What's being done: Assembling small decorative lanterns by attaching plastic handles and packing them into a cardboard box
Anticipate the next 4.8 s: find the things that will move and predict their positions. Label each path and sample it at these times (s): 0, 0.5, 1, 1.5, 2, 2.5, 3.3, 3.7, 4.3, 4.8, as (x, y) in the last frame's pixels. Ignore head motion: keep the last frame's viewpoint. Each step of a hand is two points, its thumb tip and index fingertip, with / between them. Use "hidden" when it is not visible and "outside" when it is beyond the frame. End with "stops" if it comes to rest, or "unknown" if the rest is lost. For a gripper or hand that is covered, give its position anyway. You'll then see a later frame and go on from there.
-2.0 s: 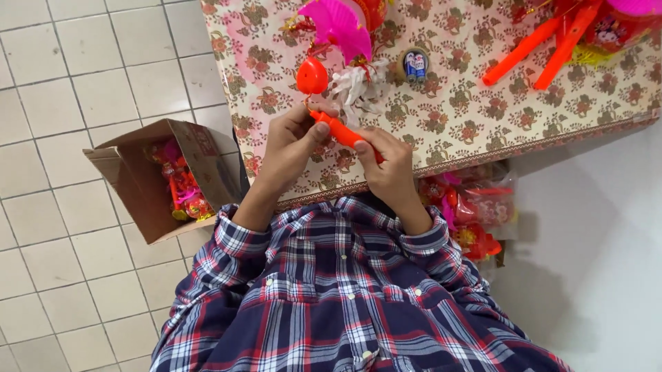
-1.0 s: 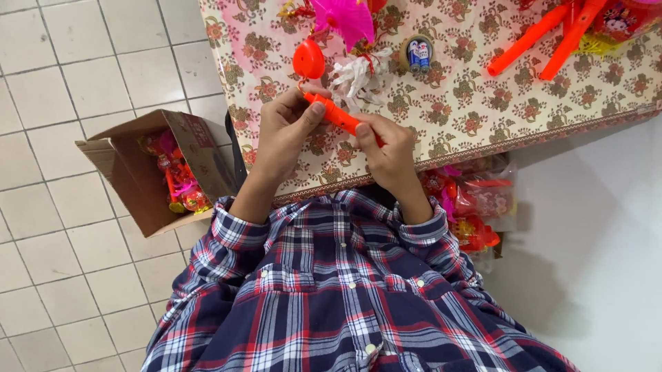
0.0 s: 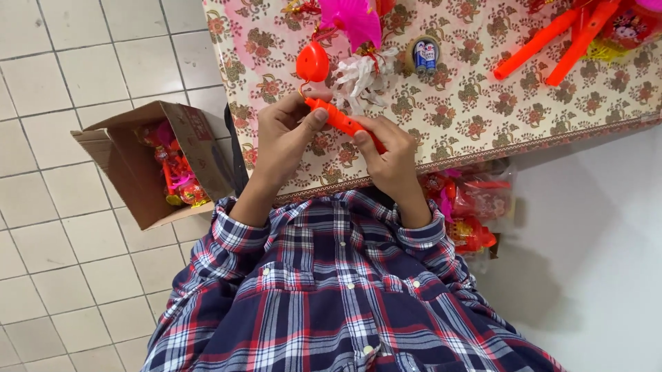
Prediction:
orange plastic lantern handle: (346, 125) (350, 126) (347, 129) (351, 125) (376, 121) (372, 123) (373, 120) (372, 120) (373, 127) (374, 132)
small orange handle cap: (314, 104) (319, 101) (307, 103) (312, 101) (321, 119) (353, 114) stops
blue and white battery: (420, 56) (420, 56) (420, 56) (420, 56) (420, 56) (420, 56) (436, 67) (408, 145) (408, 142) (403, 144)
blue and white battery: (430, 57) (430, 57) (430, 57) (430, 57) (430, 57) (430, 57) (447, 60) (413, 127) hidden hidden
left hand: (329, 108)/(330, 93) (330, 103)/(330, 96) (320, 104)/(319, 101) (318, 99)/(320, 98) (349, 113)/(316, 122) (354, 131)/(335, 89) (381, 128)/(381, 109) (385, 132)/(388, 103) (384, 139)/(390, 112) (387, 144)/(390, 116)
right hand: (358, 130)/(348, 118) (352, 137)/(351, 118) (358, 133)/(363, 118) (359, 134)/(361, 117) (398, 131)/(387, 120) (393, 132)/(386, 122) (450, 73)/(460, 57) (423, 141)/(430, 119) (407, 144)/(415, 117) (396, 149)/(412, 149)

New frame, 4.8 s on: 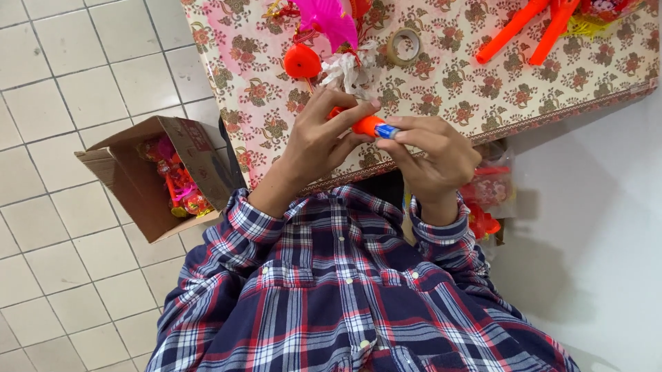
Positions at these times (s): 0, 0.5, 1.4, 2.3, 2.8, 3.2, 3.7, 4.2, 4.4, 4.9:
orange plastic lantern handle: (360, 123) (311, 111) (388, 106) (368, 122) (372, 127) (373, 126) (373, 125) (373, 114) (369, 108) (366, 112)
small orange handle cap: (335, 107) (335, 107) hidden (333, 119) (334, 121) (335, 124) (336, 121) (333, 116) (326, 111) (324, 112)
blue and white battery: (386, 131) (300, 95) (373, 96) hidden hidden hidden hidden hidden hidden hidden
left hand: (374, 134)/(373, 106) (328, 117)/(322, 89) (337, 114)/(338, 101) (342, 127)/(337, 108) (343, 129)/(339, 110) (345, 128)/(341, 114) (343, 127)/(340, 113) (340, 122)/(338, 106) (335, 116)/(332, 101) (334, 118)/(330, 103)
right hand: (380, 137)/(396, 136) (377, 120)/(369, 112) (402, 112)/(383, 116) (369, 127)/(377, 111) (372, 135)/(381, 111) (400, 111)/(386, 112) (395, 108)/(387, 105) (397, 103)/(387, 99) (383, 112)/(387, 101) (383, 112)/(384, 99)

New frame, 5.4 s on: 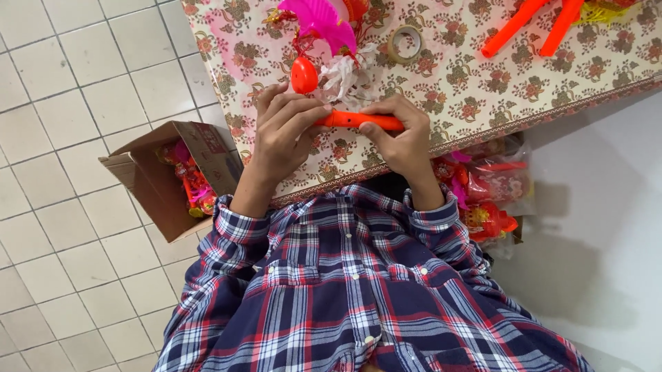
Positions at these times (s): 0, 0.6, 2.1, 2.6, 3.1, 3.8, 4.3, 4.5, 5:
orange plastic lantern handle: (364, 121) (357, 124) (355, 134) (352, 138) (354, 140) (354, 142) (359, 143) (359, 144) (358, 137)
red lantern with pink roof: (326, 18) (326, 18) (326, 18) (326, 18) (328, 13) (315, 55) (323, 49) (326, 48) (326, 35)
small orange handle cap: (324, 120) (324, 122) (324, 123) (321, 130) (321, 132) (322, 135) (328, 139) (329, 140) (327, 128)
left hand: (334, 126)/(331, 111) (333, 126)/(334, 111) (288, 94)/(297, 80) (296, 79)/(291, 66) (314, 34)/(291, 21) (257, 56)/(278, 61) (293, 78)/(280, 62) (308, 99)/(287, 60) (310, 64)/(288, 46)
right hand: (360, 122)/(362, 113) (367, 120)/(361, 124) (349, 142)/(348, 128) (339, 143)/(347, 132) (348, 145)/(344, 132) (347, 147)/(346, 136) (359, 144)/(349, 144) (355, 147)/(351, 145) (359, 138)/(348, 133)

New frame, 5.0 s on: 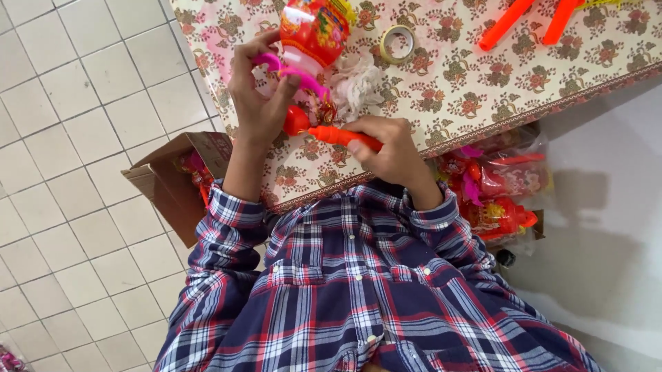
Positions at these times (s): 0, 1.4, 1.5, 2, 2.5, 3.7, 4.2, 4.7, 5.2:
orange plastic lantern handle: (352, 139) (350, 131) (349, 130) (348, 135) (355, 131) (351, 131) (348, 128) (362, 126) (347, 151)
red lantern with pink roof: (309, 41) (288, 42) stops
blue and white battery: hidden hidden hidden hidden hidden hidden hidden (331, 129) (348, 151)
left hand: (297, 71)/(275, 55) (345, 142)/(329, 118) (344, 142)/(328, 120) (343, 146)/(325, 125) (346, 143)/(330, 122) (343, 141)/(328, 119) (337, 138)/(322, 126) (327, 139)/(317, 122) (355, 162)/(356, 133)
right hand: (351, 141)/(342, 136) (350, 135)/(351, 124) (349, 136)/(351, 124) (347, 145)/(351, 124) (347, 143)/(350, 121) (349, 139)/(349, 120) (349, 135)/(353, 122) (356, 134)/(358, 115) (350, 151)/(355, 135)

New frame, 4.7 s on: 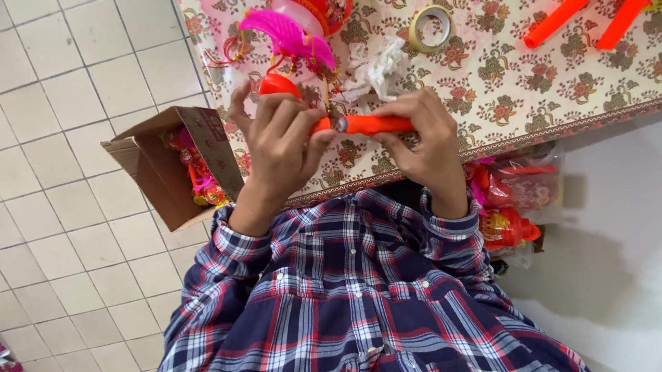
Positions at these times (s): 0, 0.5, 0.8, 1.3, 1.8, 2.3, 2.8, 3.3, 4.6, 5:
orange plastic lantern handle: (380, 124) (361, 154) (388, 179) (344, 127) (355, 118) (337, 99) (274, 137) (358, 149) stops
small orange handle cap: (322, 126) (322, 130) (322, 132) (322, 132) (322, 132) (322, 132) (322, 132) hidden (330, 153) (331, 150)
blue and white battery: (342, 124) (362, 154) (393, 113) (450, 38) (426, 33) stops
blue and white battery: hidden hidden hidden hidden hidden (411, 107) (445, 30) (437, 29) stops
left hand: (338, 137)/(326, 114) (371, 170)/(375, 134) (398, 186)/(403, 160) (362, 138)/(347, 109) (375, 123)/(369, 112) (365, 103)/(372, 94) (269, 148)/(288, 135) (353, 170)/(357, 129) (347, 157)/(337, 139) (348, 161)/(336, 137)
right hand: (373, 134)/(376, 110) (363, 154)/(371, 135) (392, 191)/(399, 169) (457, 51)/(467, 35) (408, 127)/(383, 131) (429, 118)/(415, 99) (446, 48)/(461, 32) (350, 162)/(358, 134) (370, 159)/(361, 143) (365, 160)/(365, 152)

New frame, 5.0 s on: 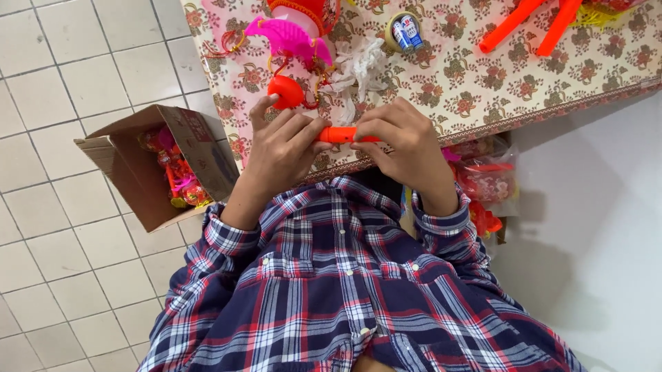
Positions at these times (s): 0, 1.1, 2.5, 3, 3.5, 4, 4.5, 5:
orange plastic lantern handle: (346, 134) (356, 124) (357, 127) (369, 133) (404, 119) (361, 45) (346, 65) (307, 86)
red lantern with pink roof: (298, 19) (298, 19) (298, 19) (298, 19) (320, 39) (279, 102) (310, 119) (258, 139)
small orange handle cap: (323, 134) (316, 130) (319, 130) (331, 130) (378, 99) (362, 60) (337, 1) (308, 44)
left hand: (338, 144)/(326, 124) (328, 136)/(320, 116) (331, 137)/(323, 116) (255, 75)/(273, 61) (300, 54)/outside (241, 78)/(283, 31) (274, 117)/(307, 68) (235, 128)/(247, 95)
right hand: (352, 143)/(353, 135) (391, 117)/(386, 115) (375, 128)/(376, 118) (405, 124)/(396, 149) (443, 119)/(410, 140) (377, 86)/(372, 72) (353, 104)/(431, 45) (307, 133)/(308, 93)

